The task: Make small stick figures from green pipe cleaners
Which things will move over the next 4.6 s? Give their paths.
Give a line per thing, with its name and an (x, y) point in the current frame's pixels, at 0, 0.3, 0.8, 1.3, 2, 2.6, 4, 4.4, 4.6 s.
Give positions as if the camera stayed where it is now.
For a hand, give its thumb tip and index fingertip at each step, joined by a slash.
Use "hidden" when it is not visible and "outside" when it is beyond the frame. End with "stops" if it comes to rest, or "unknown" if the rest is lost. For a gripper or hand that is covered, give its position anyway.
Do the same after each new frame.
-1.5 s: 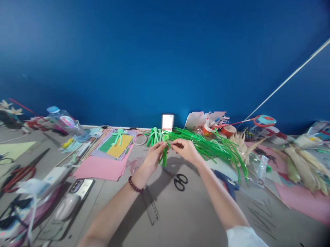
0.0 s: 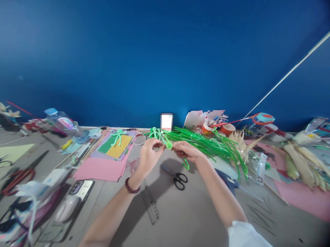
unfinished green pipe cleaner figure: (169, 146) (168, 146) (167, 149) (168, 153) (164, 148) (165, 149) (167, 153) stops
left hand: (166, 145)/(164, 146) (165, 147)/(167, 135) (167, 150)/(168, 148) (168, 153)/(168, 156) (162, 146)/(163, 147) (166, 147)/(163, 148) (168, 154)/(166, 156) (165, 153)/(163, 155) (165, 152)/(164, 154)
right hand: (173, 146)/(173, 151) (171, 147)/(170, 154) (170, 148)/(172, 154) (170, 148)/(172, 151) (169, 148)/(166, 150) (169, 148)/(168, 150) (171, 148)/(171, 149) stops

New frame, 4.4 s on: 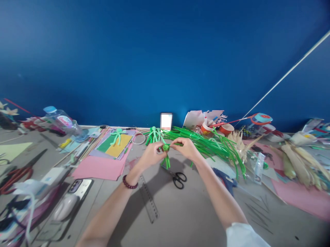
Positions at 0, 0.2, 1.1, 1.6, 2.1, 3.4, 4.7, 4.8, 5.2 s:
left hand: (164, 152)/(162, 154) (164, 151)/(164, 153) (163, 146)/(163, 147) (164, 145)/(164, 144) (164, 144)/(164, 146) (168, 152)/(167, 155) (166, 146)/(165, 145) (165, 144)/(163, 145) (169, 150)/(167, 149)
right hand: (170, 145)/(170, 147) (171, 145)/(171, 147) (168, 148)/(167, 150) (169, 146)/(168, 148) (170, 144)/(170, 146) (171, 146)/(170, 147) (170, 144)/(170, 145) (170, 143)/(170, 144) (171, 143)/(168, 137)

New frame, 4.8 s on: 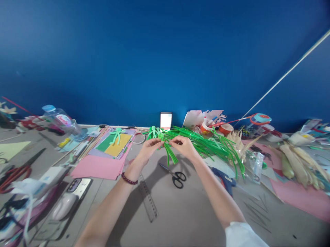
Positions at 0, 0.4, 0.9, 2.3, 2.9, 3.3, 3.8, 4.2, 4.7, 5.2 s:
left hand: (164, 143)/(162, 145) (168, 149)/(166, 148) (168, 144)/(166, 145) (165, 142)/(164, 143) (166, 144)/(163, 144) (163, 146)/(161, 145) (166, 147)/(162, 149) (167, 151)/(165, 152) (161, 143)/(161, 144) (165, 145)/(161, 147)
right hand: (170, 143)/(169, 144) (171, 142)/(168, 137) (171, 143)/(169, 137) (170, 141)/(167, 134) (166, 145)/(166, 147) (168, 147)/(167, 148) (167, 149)/(169, 149) (170, 148)/(169, 149) (169, 145)/(168, 149) (170, 142)/(168, 144)

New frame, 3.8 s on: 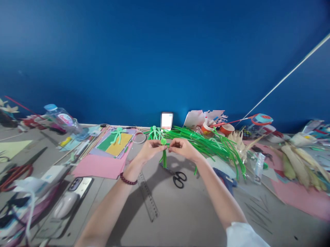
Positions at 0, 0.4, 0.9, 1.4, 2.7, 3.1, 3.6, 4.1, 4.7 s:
left hand: (167, 147)/(163, 149) (168, 151)/(167, 152) (163, 143)/(163, 144) (166, 145)/(162, 146) (166, 145)/(165, 143) (169, 150)/(168, 149) (163, 141)/(162, 142) (166, 146)/(165, 146) (165, 143)/(164, 144)
right hand: (168, 149)/(170, 149) (171, 147)/(170, 149) (170, 145)/(169, 149) stops

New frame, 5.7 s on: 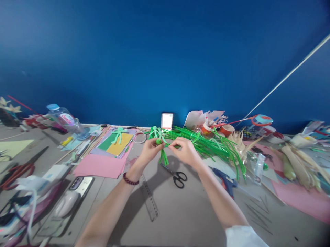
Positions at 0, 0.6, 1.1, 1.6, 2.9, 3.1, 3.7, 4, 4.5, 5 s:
left hand: (167, 144)/(164, 146) (166, 145)/(165, 146) (167, 147)/(165, 147) (167, 150)/(167, 151) (168, 146)/(166, 148) (169, 149)/(167, 151) (164, 144)/(164, 146) (168, 147)/(166, 149) (167, 144)/(165, 147) (169, 151)/(169, 154)

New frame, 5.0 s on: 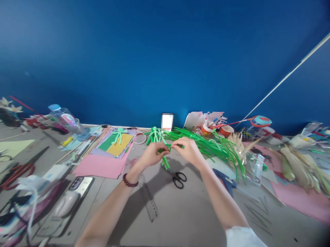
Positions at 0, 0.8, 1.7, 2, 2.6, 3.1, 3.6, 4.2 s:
left hand: (169, 151)/(169, 154) (169, 149)/(167, 152) (166, 143)/(165, 144) (167, 145)/(167, 147) (163, 143)/(164, 145) (167, 147)/(166, 149) (166, 142)/(165, 142) (164, 144)/(166, 147)

